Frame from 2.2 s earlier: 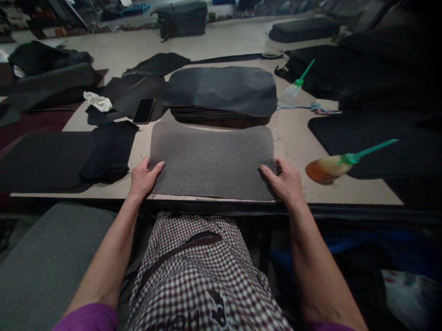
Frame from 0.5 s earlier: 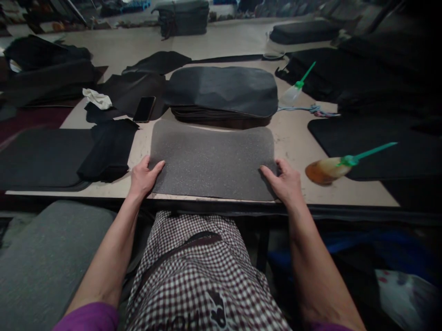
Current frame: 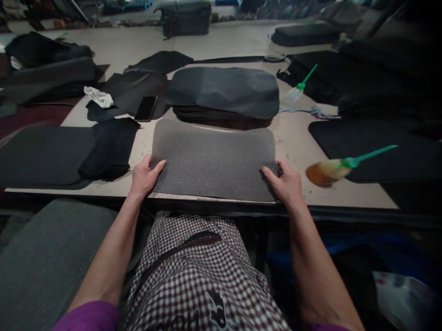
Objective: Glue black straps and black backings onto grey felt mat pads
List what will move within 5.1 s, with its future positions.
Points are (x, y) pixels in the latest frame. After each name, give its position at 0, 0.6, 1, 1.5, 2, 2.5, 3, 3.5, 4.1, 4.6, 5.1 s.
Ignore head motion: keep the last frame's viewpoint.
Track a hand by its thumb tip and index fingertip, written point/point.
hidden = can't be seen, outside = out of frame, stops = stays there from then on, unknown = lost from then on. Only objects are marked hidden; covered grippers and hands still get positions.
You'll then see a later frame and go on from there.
left hand: (164, 163)/(158, 163) (165, 162)/(158, 163) (165, 162)/(159, 161) (164, 162)/(159, 162) (164, 163)/(158, 163) (166, 163)/(160, 164) (169, 168)/(162, 163) (178, 163)/(170, 145) (198, 165)/(198, 148) stops
right hand: (263, 169)/(268, 166) (264, 168)/(267, 165) (264, 169)/(267, 166) (263, 169)/(268, 165) (263, 169)/(268, 165) (262, 170)/(267, 163) (261, 171)/(266, 164) (260, 170)/(264, 167) (262, 168)/(265, 163) (265, 166)/(271, 163) (275, 169)/(279, 171)

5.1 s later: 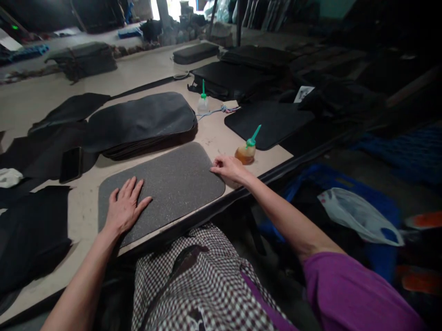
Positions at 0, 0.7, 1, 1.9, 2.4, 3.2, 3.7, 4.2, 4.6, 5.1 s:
amber glue bottle with green nozzle: (246, 154) (246, 154) (246, 154) (246, 154) (246, 154) (208, 156) (143, 167) (122, 167) (114, 169) (122, 163)
right hand: (212, 169)/(216, 170) (147, 199)/(149, 179) (171, 175)/(175, 159) (214, 183)/(217, 169) (242, 160)/(258, 147) (203, 163)/(202, 147) (126, 168)/(139, 159) (104, 173)/(118, 159) (97, 178)/(104, 163) (106, 171)/(115, 156)

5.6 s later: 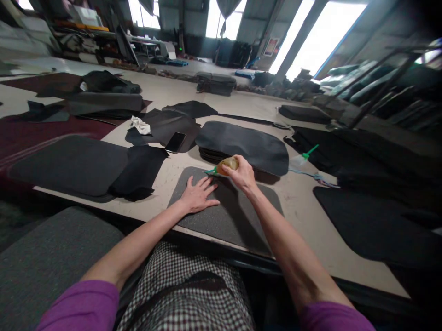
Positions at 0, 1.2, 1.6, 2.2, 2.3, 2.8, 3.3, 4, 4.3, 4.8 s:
amber glue bottle with green nozzle: (228, 166) (329, 205) (287, 208) (199, 215) (201, 215) (260, 235) (343, 269) (330, 232) (350, 246) (372, 250)
left hand: (219, 202)/(218, 185) (218, 201)/(219, 186) (207, 182)/(210, 174) (176, 206)/(175, 202) (176, 207)/(174, 202) (175, 205)/(173, 199) (176, 204)/(172, 197) (215, 210)/(216, 199) (214, 210)/(214, 201) (213, 204)/(214, 199)
right hand: (223, 166)/(230, 160) (322, 200)/(335, 198) unknown

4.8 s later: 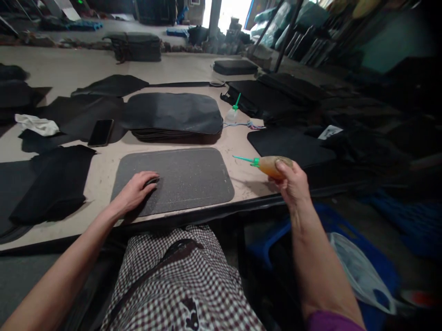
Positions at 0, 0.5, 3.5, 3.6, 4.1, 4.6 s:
amber glue bottle with green nozzle: (276, 166) (195, 161) (249, 160) stops
black strap: hidden hidden (68, 159) (99, 169) (189, 206) (199, 193)
left hand: (156, 184)/(158, 178) (160, 201)/(155, 187) (62, 156)/(66, 154) (99, 164)/(105, 166) (154, 171)/(170, 183) (186, 160)/(184, 164)
right hand: (276, 163)/(276, 161) (177, 162)/(183, 157) unknown

